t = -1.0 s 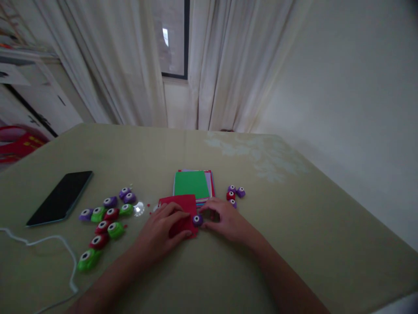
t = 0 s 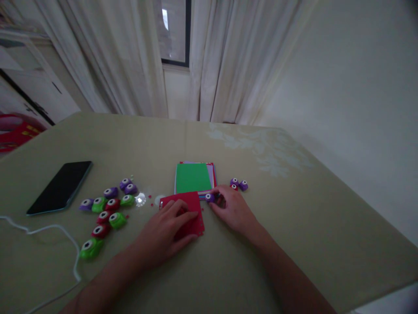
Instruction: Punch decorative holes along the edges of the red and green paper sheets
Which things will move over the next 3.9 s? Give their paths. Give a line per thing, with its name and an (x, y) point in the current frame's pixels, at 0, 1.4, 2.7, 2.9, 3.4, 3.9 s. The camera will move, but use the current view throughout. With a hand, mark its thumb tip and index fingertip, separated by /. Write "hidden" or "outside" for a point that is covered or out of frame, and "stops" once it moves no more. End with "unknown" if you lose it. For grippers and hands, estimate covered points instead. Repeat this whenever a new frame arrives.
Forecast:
red paper sheet: (184, 214) (187, 233) (187, 233) (188, 233) (187, 222) (183, 210)
purple craft punch: (210, 198) hidden (251, 182) stops
purple craft punch: (131, 188) hidden (200, 205) (204, 201) (215, 190) (216, 193)
left hand: (193, 233)/(199, 216) (143, 192)/(142, 180) (177, 211)/(177, 203) (174, 218)/(168, 206) (175, 211)/(172, 207) (175, 198)/(172, 195)
right hand: (212, 203)/(209, 197) (253, 178)/(251, 167) (199, 213)/(196, 202) (207, 208)/(203, 193) (215, 195)/(211, 187) (215, 197)/(217, 195)

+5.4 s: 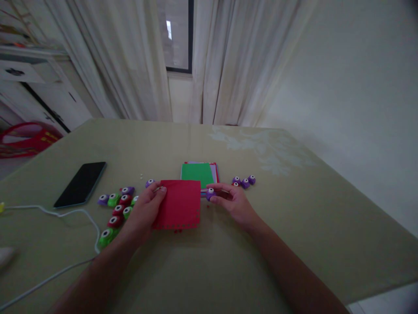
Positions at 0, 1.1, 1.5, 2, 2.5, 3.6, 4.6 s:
red paper sheet: hidden (180, 202) (180, 203) (188, 209) (195, 207) stops
purple craft punch: (210, 194) (207, 197) (205, 200) (209, 208) stops
right hand: (208, 200)/(207, 188) (205, 204)/(207, 193) (204, 208)/(205, 195) (209, 214)/(206, 205) (211, 209)/(209, 204) stops

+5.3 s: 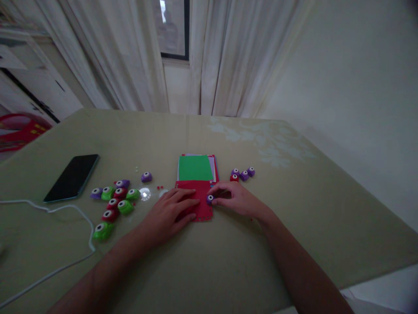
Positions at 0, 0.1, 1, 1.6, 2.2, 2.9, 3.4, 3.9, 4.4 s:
right hand: (210, 202)/(208, 197) (211, 202)/(208, 198) (212, 195)/(213, 193) (209, 196)/(219, 195) (208, 200)/(219, 197) (211, 199)/(220, 200) (214, 200)/(219, 202) (212, 190)/(220, 199) (210, 205)/(210, 197)

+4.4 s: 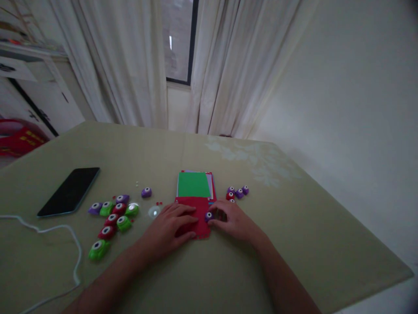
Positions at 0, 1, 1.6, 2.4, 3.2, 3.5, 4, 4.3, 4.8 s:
red paper sheet: (193, 216) (193, 217) (191, 212) (201, 216) (195, 213) (195, 214) (192, 211) (193, 210) (199, 212)
purple craft punch: (209, 217) (231, 196) (227, 195) (220, 202) (245, 185) (244, 189) (243, 199) stops
left hand: (193, 233)/(198, 222) (193, 232)/(199, 218) (194, 223)/(196, 220) (195, 229)/(203, 211) (195, 213)/(191, 219) (195, 213)/(192, 213) (193, 211)/(191, 207) (193, 212)/(192, 207) (186, 208)/(187, 205)
right hand: (208, 223)/(208, 215) (231, 194)/(227, 193) (230, 195)/(223, 194) (222, 202)/(217, 196) (245, 185)/(242, 182) (242, 190)/(242, 187) (243, 202)/(245, 201) (241, 203)/(245, 200) (212, 206)/(210, 210)

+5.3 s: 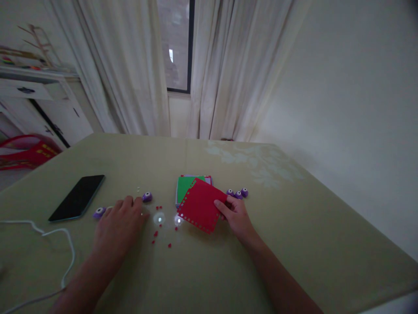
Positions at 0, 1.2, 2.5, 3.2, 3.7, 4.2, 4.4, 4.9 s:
red paper sheet: (202, 205) (186, 222) (178, 231) (179, 217) (180, 218) (181, 218) (181, 219) (188, 221)
green craft punch: hidden (193, 220) (216, 202) (208, 208) (207, 210) (206, 213) stops
left hand: (143, 209)/(140, 205) (192, 226)/(194, 217) (178, 213)/(175, 211) (177, 204)/(173, 211) (179, 205)/(176, 209) (178, 205)/(175, 210) (178, 206)/(177, 209) (182, 212)/(178, 194)
right hand: (214, 200)/(215, 207) (196, 223)/(197, 207) (214, 206)/(215, 200) (206, 216)/(209, 204) (205, 217)/(207, 205) (205, 220)/(205, 208) (203, 221)/(203, 209) (204, 220)/(204, 213)

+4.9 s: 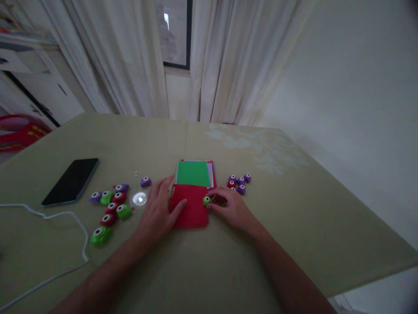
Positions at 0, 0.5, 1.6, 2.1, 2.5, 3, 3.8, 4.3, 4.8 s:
left hand: (184, 198)/(179, 179) (192, 222)/(199, 213) (190, 221)/(199, 213) (192, 219)/(198, 212) (190, 213)/(194, 209) (192, 217)/(196, 212) stops
right hand: (206, 206)/(206, 199) (209, 202)/(205, 198) (208, 204)/(206, 199) (210, 201)/(208, 197) (204, 200)/(209, 199) (201, 202)/(210, 200) (200, 205)/(215, 199) stops

